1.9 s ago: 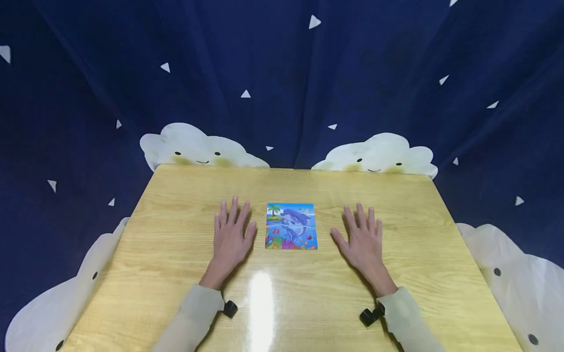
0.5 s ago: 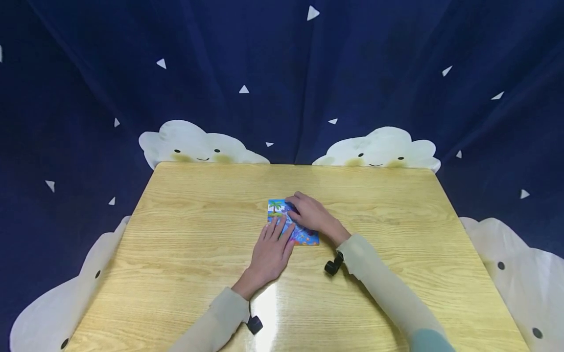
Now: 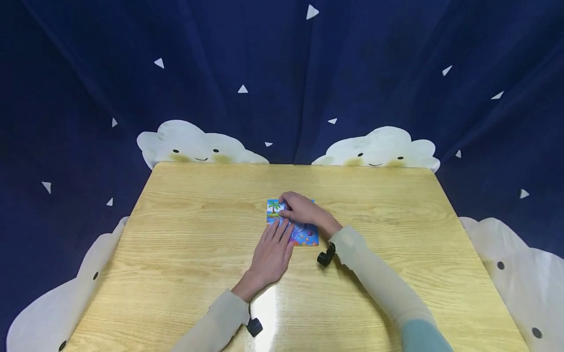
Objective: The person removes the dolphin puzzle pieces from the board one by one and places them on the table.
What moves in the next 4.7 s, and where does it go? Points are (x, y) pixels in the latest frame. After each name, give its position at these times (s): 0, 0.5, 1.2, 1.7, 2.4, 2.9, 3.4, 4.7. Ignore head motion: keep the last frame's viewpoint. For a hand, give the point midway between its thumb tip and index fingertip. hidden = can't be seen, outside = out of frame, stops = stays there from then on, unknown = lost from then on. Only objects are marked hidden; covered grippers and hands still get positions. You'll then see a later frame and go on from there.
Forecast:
palm tree puzzle piece: (275, 207) (275, 207) (275, 207) (275, 207) (274, 207) (275, 207) (278, 207) (305, 199)
right hand: (281, 208) (282, 208) (282, 208) (280, 207) (282, 208) (283, 209) (285, 208) (310, 200)

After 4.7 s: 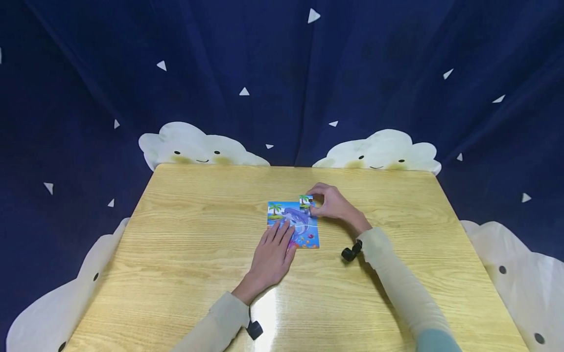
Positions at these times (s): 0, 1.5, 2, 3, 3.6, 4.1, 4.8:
palm tree puzzle piece: (306, 201) (332, 193) stops
right hand: (310, 202) (337, 194) (338, 194) (336, 193) (319, 200) (306, 210) (296, 212)

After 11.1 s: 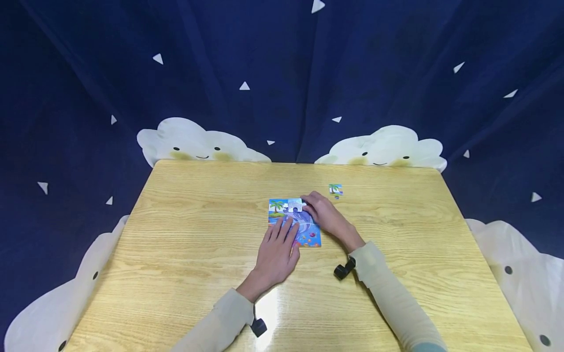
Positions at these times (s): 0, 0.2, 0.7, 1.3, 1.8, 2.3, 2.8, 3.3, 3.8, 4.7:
dolphin head puzzle piece: (295, 204) (295, 204) (297, 204) (303, 205) (312, 202) (329, 196) (349, 190) (356, 189) stops
right hand: (304, 201) (304, 203) (308, 204) (312, 204) (323, 202) (340, 197) (360, 190) (367, 189) stops

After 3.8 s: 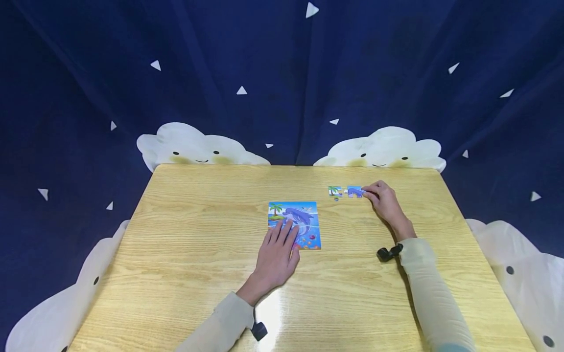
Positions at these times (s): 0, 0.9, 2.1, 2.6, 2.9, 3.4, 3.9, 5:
right hand: (366, 191) (366, 191) (339, 202) (313, 214) (311, 214) stops

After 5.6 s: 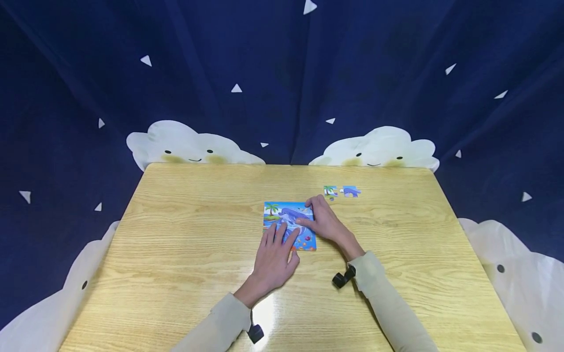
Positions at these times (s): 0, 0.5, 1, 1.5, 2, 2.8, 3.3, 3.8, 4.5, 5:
sky and dolphin back puzzle piece: (305, 210) (306, 210) (306, 209) (306, 209) (307, 209) (310, 208) (326, 199) (351, 191) (369, 191) (369, 191)
right hand: (303, 213) (303, 214) (304, 214) (306, 212) (308, 211) (314, 207) (330, 198) (358, 190) (374, 190) (375, 190)

